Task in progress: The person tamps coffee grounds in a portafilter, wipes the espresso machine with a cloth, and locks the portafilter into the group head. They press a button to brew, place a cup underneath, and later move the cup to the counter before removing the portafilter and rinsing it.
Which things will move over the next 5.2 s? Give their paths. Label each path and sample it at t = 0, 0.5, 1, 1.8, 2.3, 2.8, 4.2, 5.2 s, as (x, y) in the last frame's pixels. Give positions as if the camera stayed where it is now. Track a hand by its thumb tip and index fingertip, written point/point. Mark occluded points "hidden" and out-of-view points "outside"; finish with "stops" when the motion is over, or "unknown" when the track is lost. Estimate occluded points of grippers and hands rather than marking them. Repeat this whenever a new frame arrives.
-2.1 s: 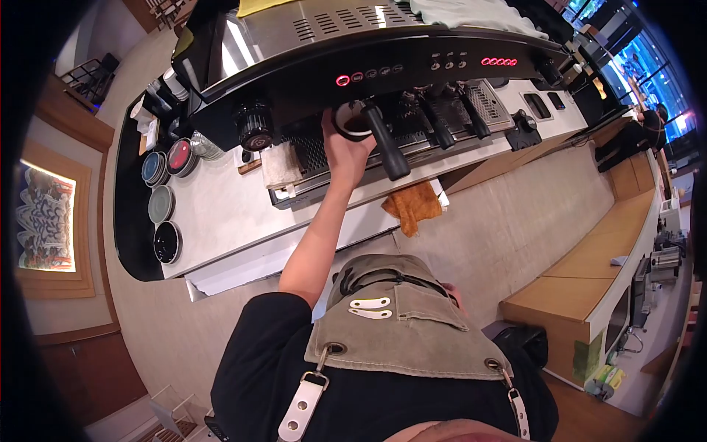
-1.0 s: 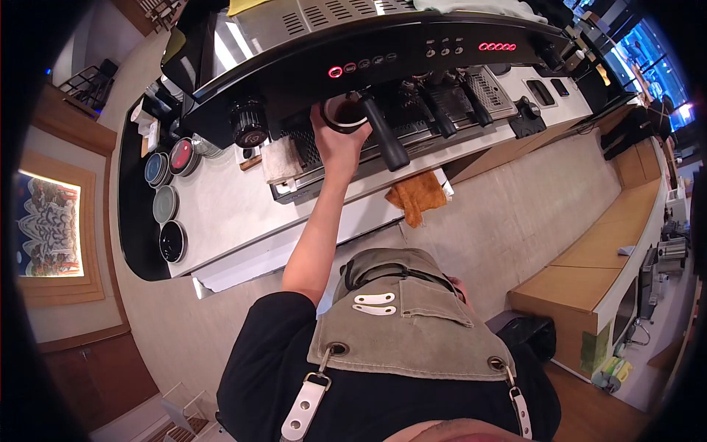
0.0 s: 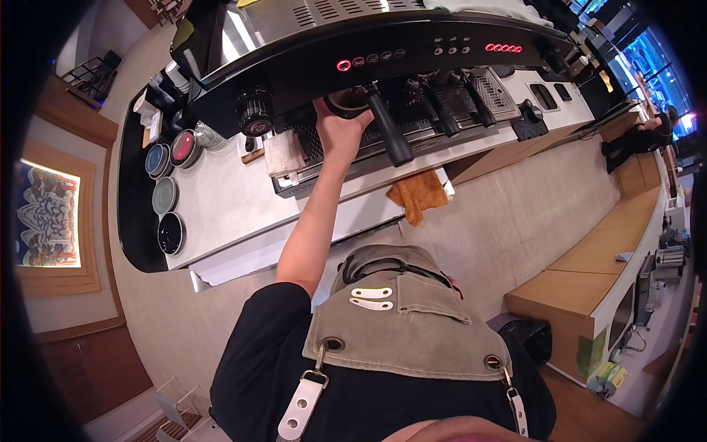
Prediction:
right hand: (440, 279)/(439, 277) (438, 279)/(437, 277) (438, 278)/(436, 276) (440, 276)/(437, 274) (438, 275)/(439, 274) (453, 237)/(440, 233) (413, 378)/(433, 298) (450, 282)/(448, 280)

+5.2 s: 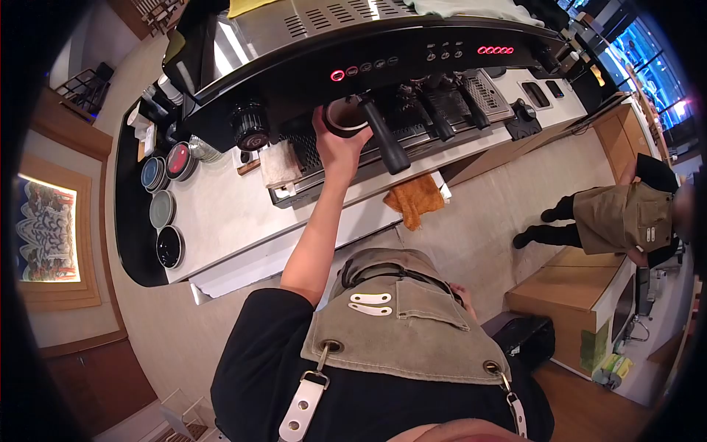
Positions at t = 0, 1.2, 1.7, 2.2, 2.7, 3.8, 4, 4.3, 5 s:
right hand: (450, 284)/(448, 282) (445, 279)/(442, 277) stops

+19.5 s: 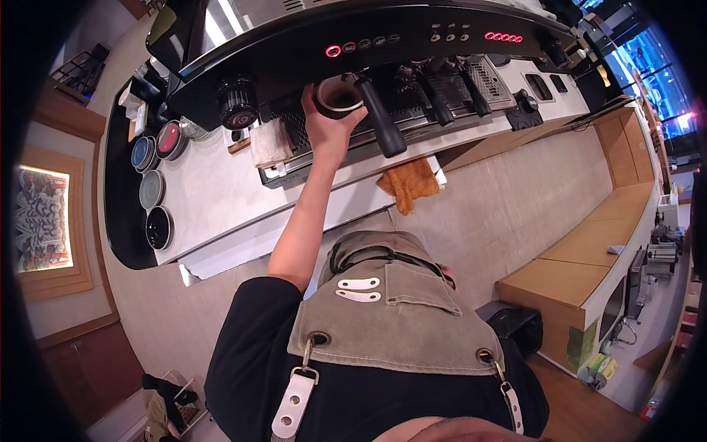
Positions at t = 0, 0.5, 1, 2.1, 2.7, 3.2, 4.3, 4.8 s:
black coffee cup with white interior: (338, 96) (338, 96) (336, 99) (292, 169) (252, 197) (219, 213) (200, 205) (199, 189)
left hand: (365, 111)/(313, 84) (364, 112)/(312, 84) (364, 113)/(311, 87) (320, 188)/(257, 156) (285, 211)/(215, 187) (255, 222)/(190, 205) (218, 200)/(183, 203) (218, 188)/(186, 192)
right hand: (433, 266)/(430, 263) (433, 265)/(429, 262) (431, 218)/(427, 216) (334, 58)/(316, 3) (312, 38)/outside (310, 3)/outside outside outside

